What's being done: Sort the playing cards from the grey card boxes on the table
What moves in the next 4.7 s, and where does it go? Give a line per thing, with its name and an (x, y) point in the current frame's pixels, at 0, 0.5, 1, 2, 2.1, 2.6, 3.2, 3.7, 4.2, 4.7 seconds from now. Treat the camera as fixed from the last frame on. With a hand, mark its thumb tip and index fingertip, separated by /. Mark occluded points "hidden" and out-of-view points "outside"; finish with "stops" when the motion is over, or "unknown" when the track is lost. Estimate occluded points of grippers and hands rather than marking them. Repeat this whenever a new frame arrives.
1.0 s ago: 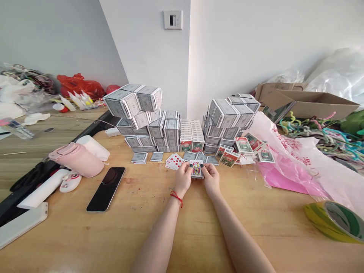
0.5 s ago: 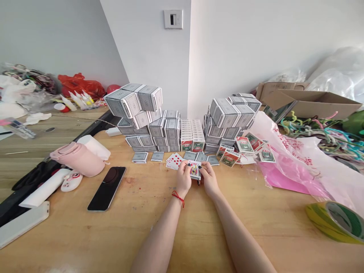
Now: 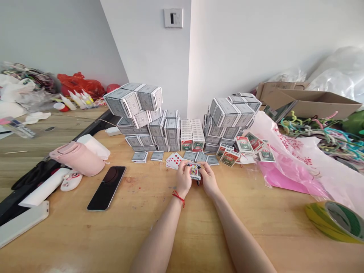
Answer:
left hand: (189, 167)/(191, 165) (190, 165)/(190, 169) (192, 167)/(193, 167) (192, 166)/(193, 168) (192, 166)/(193, 169) (194, 166)/(194, 168) (193, 166)/(195, 170) (195, 167)/(196, 171) (191, 165)/(192, 168) (192, 165)/(190, 171)
right hand: (199, 169)/(197, 166) (198, 169)/(198, 170) (196, 169)/(196, 172) (193, 172)/(194, 172) (192, 173)/(193, 172) (194, 171)/(193, 171) (192, 172)/(194, 174) (193, 170)/(191, 174) (192, 172)/(193, 178) (193, 172)/(195, 179)

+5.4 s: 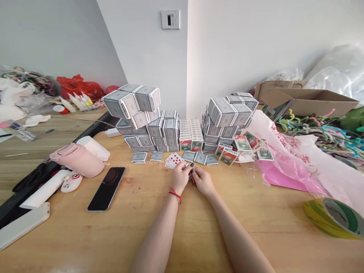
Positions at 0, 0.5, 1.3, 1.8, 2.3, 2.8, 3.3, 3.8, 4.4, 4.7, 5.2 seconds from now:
folded playing cards: (191, 173) (194, 163) (196, 170) (195, 171) (195, 173) (193, 169) (193, 168) (193, 168) (196, 170) (195, 172) (198, 170)
left hand: (191, 165)/(187, 172) (187, 160)/(188, 163) (193, 165)/(191, 174) (192, 165)/(189, 173) (191, 165)/(189, 176) (191, 165)/(190, 161) (190, 165)/(191, 161) (187, 164)/(190, 164) (193, 166)/(195, 166) (192, 166)/(196, 166) (193, 168)/(197, 169)
right hand: (192, 171)/(194, 179) (198, 165)/(197, 169) (201, 163)/(200, 177) (200, 165)/(202, 178) (199, 166)/(201, 179) (197, 167)/(196, 161) (197, 168)/(196, 162) (199, 170)/(195, 162) (201, 166)/(198, 161) (199, 166)/(197, 162) (206, 163)/(204, 164)

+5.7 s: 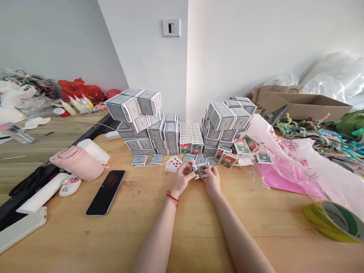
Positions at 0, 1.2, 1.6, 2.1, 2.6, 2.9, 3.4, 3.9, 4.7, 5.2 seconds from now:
left hand: (196, 172)/(193, 173) (198, 180)/(198, 180) (197, 180)/(197, 180) (197, 179)/(197, 179) (197, 179)/(195, 180) (196, 179)/(194, 181) (196, 179)/(195, 183) stops
right hand: (204, 169)/(209, 170) (203, 168)/(198, 162) (204, 167)/(199, 162) (201, 168)/(198, 163) (199, 169)/(197, 163) (200, 168)/(196, 164) (200, 168)/(199, 165) (199, 169)/(200, 165) (199, 169)/(200, 166) (198, 171)/(199, 163)

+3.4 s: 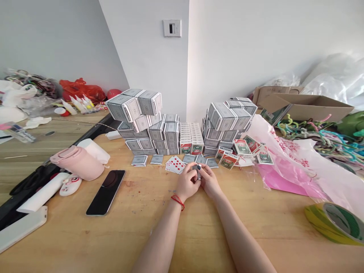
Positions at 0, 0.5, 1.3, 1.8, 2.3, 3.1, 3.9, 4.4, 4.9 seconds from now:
left hand: (197, 180)/(196, 183) (197, 182)/(195, 184) (197, 183)/(195, 184) (196, 182)/(194, 183) (200, 175)/(194, 169) (192, 166)/(188, 165) (195, 171)/(196, 167) (197, 173)/(196, 162) (202, 179)/(199, 164)
right hand: (200, 168)/(199, 166) (199, 170)/(201, 165) (199, 169)/(200, 167) (199, 171)/(199, 164) (200, 169)/(200, 165) (194, 178)/(199, 165) (194, 180)/(201, 163) (201, 170)/(203, 161) (205, 171)/(203, 161)

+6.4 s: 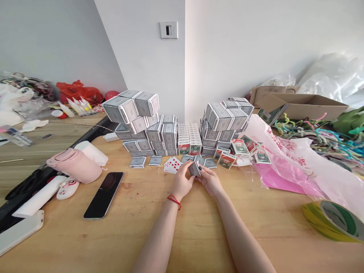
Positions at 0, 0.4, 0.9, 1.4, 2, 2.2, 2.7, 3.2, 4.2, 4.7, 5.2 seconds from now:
right hand: (201, 169)/(196, 165) (201, 170)/(196, 165) (199, 170)/(196, 165) (198, 171)/(195, 166) (198, 171)/(197, 165) (198, 171)/(197, 166) (199, 171)/(197, 167) (198, 171)/(197, 168) (199, 170)/(197, 169) (197, 171)/(197, 174) (195, 174)/(195, 170)

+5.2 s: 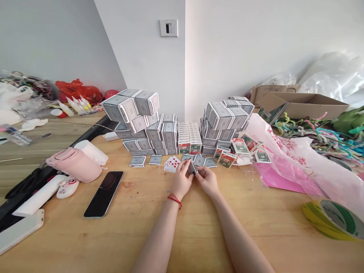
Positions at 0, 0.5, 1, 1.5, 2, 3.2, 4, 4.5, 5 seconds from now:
folded playing cards: (192, 168) (195, 169) (195, 174) (195, 175) (195, 175) (194, 174) (202, 158) stops
red number playing card: (175, 163) (175, 163) hidden hidden hidden hidden (177, 164) (177, 165) (197, 169)
left hand: (190, 175)/(192, 159) (193, 176)/(196, 162) (190, 168)/(192, 170) (196, 171)/(194, 175) (190, 170)/(193, 177) (189, 169)/(192, 173) (184, 169)/(174, 158) (174, 165)/(174, 163) (188, 173)/(196, 171)
right hand: (195, 173)/(195, 169) (195, 173)/(196, 170) (197, 169)/(196, 174) (200, 168)/(199, 178) (198, 169)/(202, 182) (198, 169)/(199, 181) (200, 167)/(200, 164) (196, 169)/(195, 170) (200, 167)/(197, 169)

